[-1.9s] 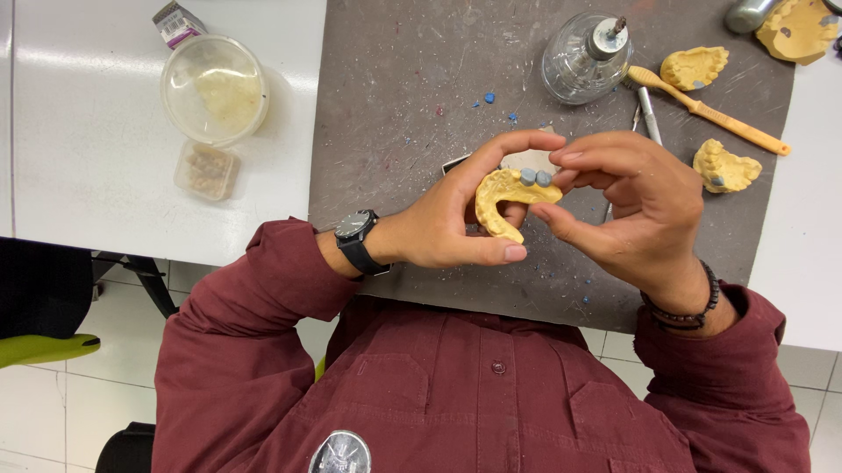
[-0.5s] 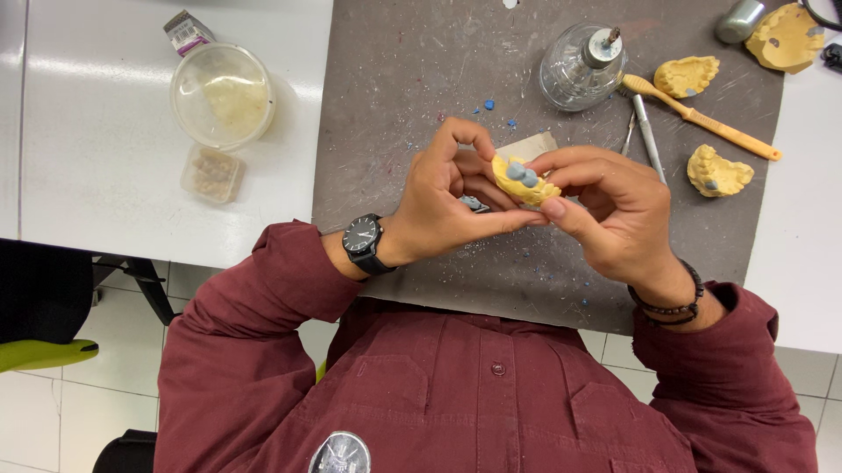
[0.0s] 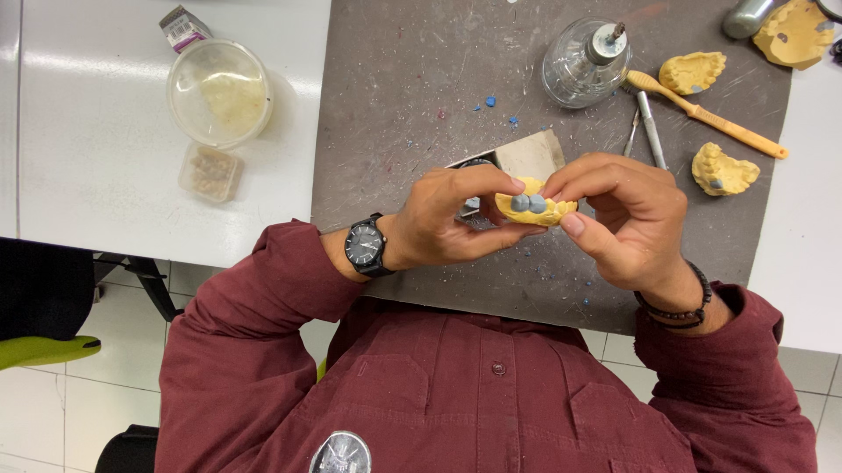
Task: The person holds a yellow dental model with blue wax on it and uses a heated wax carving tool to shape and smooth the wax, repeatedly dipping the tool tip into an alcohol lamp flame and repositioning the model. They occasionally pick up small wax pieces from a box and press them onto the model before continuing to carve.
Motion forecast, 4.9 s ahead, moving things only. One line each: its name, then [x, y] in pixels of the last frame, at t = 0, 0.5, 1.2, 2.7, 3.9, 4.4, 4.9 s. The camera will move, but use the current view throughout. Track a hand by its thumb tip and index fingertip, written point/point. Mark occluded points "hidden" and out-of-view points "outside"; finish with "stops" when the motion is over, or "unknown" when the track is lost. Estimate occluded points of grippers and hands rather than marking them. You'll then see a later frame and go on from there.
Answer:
yellow dental arch model with blue wax: [535, 210] [537, 207] [540, 206] [542, 145] [529, 174] [527, 169] [529, 149]
small blue-grey wax tooth crown: [520, 204] [521, 199] [525, 202] [544, 131] [537, 187] [535, 180] [539, 139]
left hand: [529, 235]/[517, 181] [530, 230]/[521, 177] [529, 235]/[527, 186] [517, 172]/[515, 109] [507, 196]/[534, 152] [509, 193]/[535, 144] [501, 153]/[543, 111]
right hand: [565, 213]/[560, 201] [556, 212]/[562, 195] [560, 208]/[567, 190] [551, 173]/[559, 155] [549, 189]/[579, 162] [546, 186]/[576, 155] [557, 170]/[584, 119]

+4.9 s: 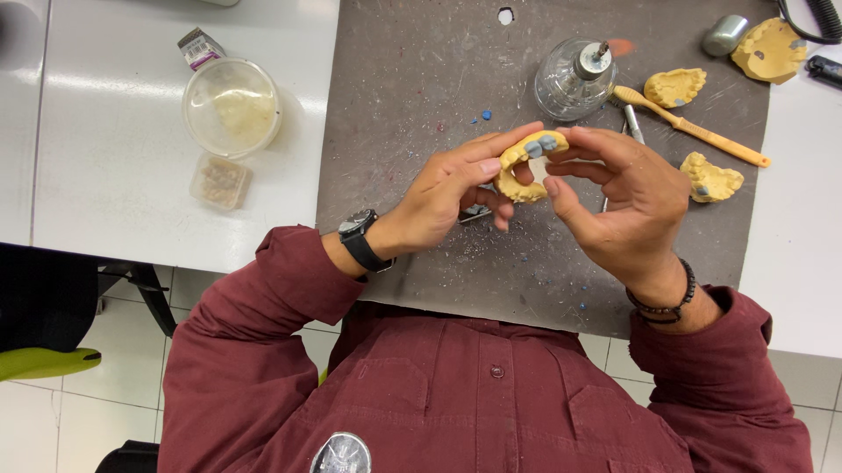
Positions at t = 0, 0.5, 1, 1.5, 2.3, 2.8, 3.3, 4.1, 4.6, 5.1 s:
yellow dental arch model with blue wax: [524, 158] [519, 181] [539, 214] [541, 216] [540, 202] [541, 200] [542, 204] [538, 216] stops
small blue-grey wax tooth crown: [533, 148] [518, 169] [528, 209] [522, 213] [521, 205] [519, 202] [521, 209] [524, 208] [525, 203] [520, 201]
left hand: [497, 162]/[536, 123] [517, 203]/[500, 137] [513, 232]/[522, 182] [511, 234]/[522, 203] [513, 214]/[514, 195] [513, 214]/[513, 196] [512, 223]/[519, 200] [522, 235]/[526, 196] [523, 231]/[525, 187] [514, 223]/[520, 188]
right hand: [551, 177]/[575, 129] [519, 211]/[533, 172] [545, 217]/[559, 193] [542, 215]/[562, 198] [539, 210]/[553, 192] [538, 210]/[552, 191] [539, 210]/[557, 192] [546, 218]/[562, 196] [546, 219]/[564, 195] [538, 218]/[558, 196]

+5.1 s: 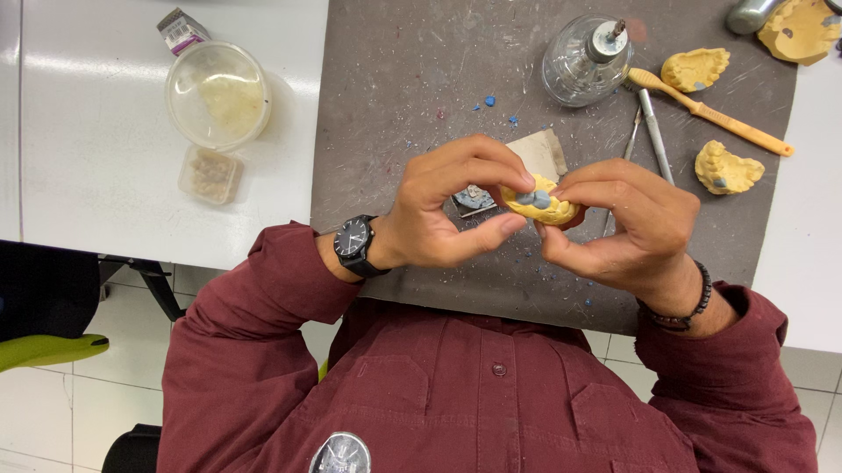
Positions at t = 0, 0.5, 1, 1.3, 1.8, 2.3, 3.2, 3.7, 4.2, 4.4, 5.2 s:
yellow dental arch model with blue wax: [539, 208] [539, 195] [541, 196] [514, 156] [488, 120] [491, 130] [495, 133] stops
small blue-grey wax tooth crown: [525, 198] [497, 123] [513, 81] stops
thin double-ended metal wax carver: [629, 147] [629, 147] [629, 147] [629, 147] [629, 147] [629, 147] [716, 119] [677, 135] [664, 121] stops
left hand: [518, 219]/[525, 184] [493, 130]/[491, 116] [531, 232]/[537, 154] [516, 191]/[514, 124] [500, 159]/[481, 81] [503, 167]/[493, 93] [511, 173]/[493, 88] [514, 169]/[503, 95] [513, 173]/[504, 99] [512, 174]/[505, 102] [510, 174]/[508, 105]
right hand: [543, 213]/[565, 190] [527, 220]/[558, 195] [516, 222]/[558, 202] [556, 200]/[573, 171] [645, 179]/[663, 168] [642, 172]/[663, 155] [687, 88]/[688, 80] [647, 92]/[667, 92] [637, 84]/[652, 78] stops

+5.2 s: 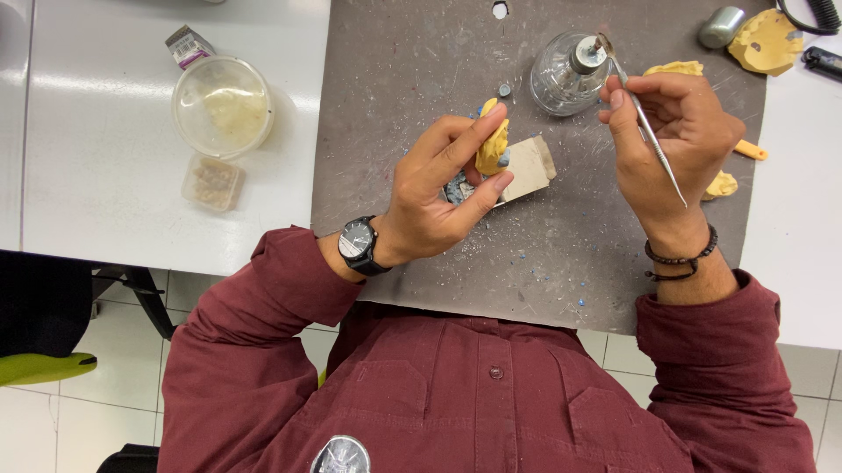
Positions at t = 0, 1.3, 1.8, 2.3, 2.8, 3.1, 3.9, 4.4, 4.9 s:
yellow dental arch model with blue wax: [493, 142] [468, 120] [451, 109] [455, 103] [457, 105] [503, 138] [519, 153] stops
thin double-ended metal wax carver: [645, 122] [645, 123] [643, 159] [548, 210] [569, 210] [662, 190] [649, 231] stops
left hand: [504, 178]/[500, 111] [484, 151]/[468, 83] [472, 135]/[446, 75] [472, 125]/[452, 68] [474, 127]/[459, 62] [506, 174]/[505, 116] [517, 200]/[531, 151] stops
right hand: [622, 90]/[631, 88] [621, 90]/[630, 87] [584, 135]/[587, 128] [501, 187]/[518, 191] [513, 190]/[531, 193] [609, 180]/[627, 175] [595, 198]/[622, 211] stops

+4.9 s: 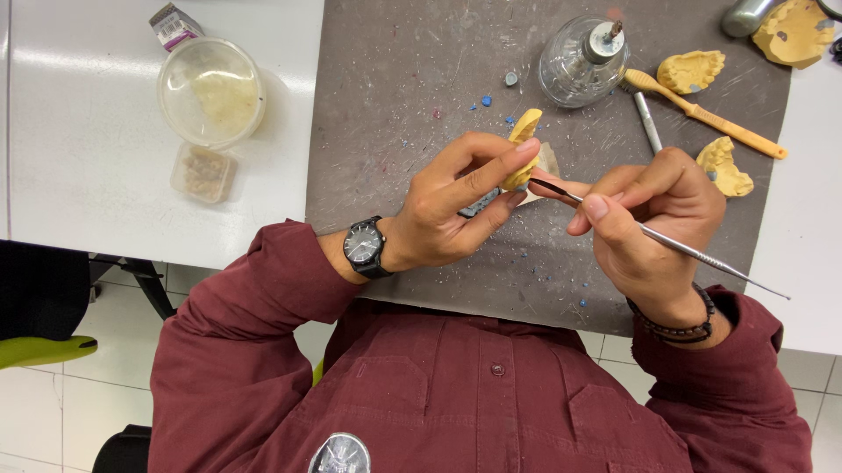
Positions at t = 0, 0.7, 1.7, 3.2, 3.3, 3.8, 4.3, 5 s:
yellow dental arch model with blue wax: [522, 150] [515, 155] [502, 135] [462, 94] [462, 96] [503, 116] [522, 140] [521, 139]
thin double-ended metal wax carver: [657, 235] [686, 225] [664, 114] [555, 214] [555, 211] [667, 203] [647, 225] [647, 227]
left hand: [518, 197]/[534, 147] [517, 196]/[525, 139] [512, 173]/[505, 105] [479, 121]/[461, 56] [479, 123]/[460, 59] [507, 155]/[497, 90] [519, 184]/[522, 137] unknown
right hand: [600, 195]/[628, 211] [621, 169]/[641, 176] [643, 76]/[658, 76] [506, 187]/[527, 195] [506, 184]/[525, 193] [592, 172]/[610, 166] [589, 184]/[613, 200] [588, 181]/[613, 199]

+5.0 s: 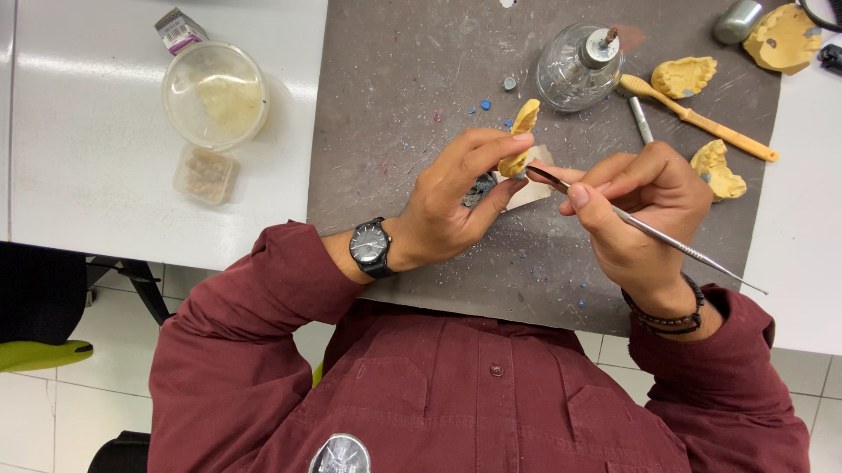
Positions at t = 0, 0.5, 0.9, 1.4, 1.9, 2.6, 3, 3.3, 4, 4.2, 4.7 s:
thin double-ended metal wax carver: [643, 227] [640, 232] [639, 233] [640, 227] [642, 229] [640, 227] [639, 232] [640, 235] [639, 233] [641, 231] [663, 211]
right hand: [586, 182]/[610, 200] [577, 194]/[600, 205] [574, 193]/[597, 206] [581, 186]/[607, 203] [581, 187]/[609, 202] [581, 185]/[607, 201] [577, 191]/[600, 205] [573, 193]/[595, 206] [581, 192]/[604, 206] [581, 191]/[607, 204] [612, 159]/[632, 168]

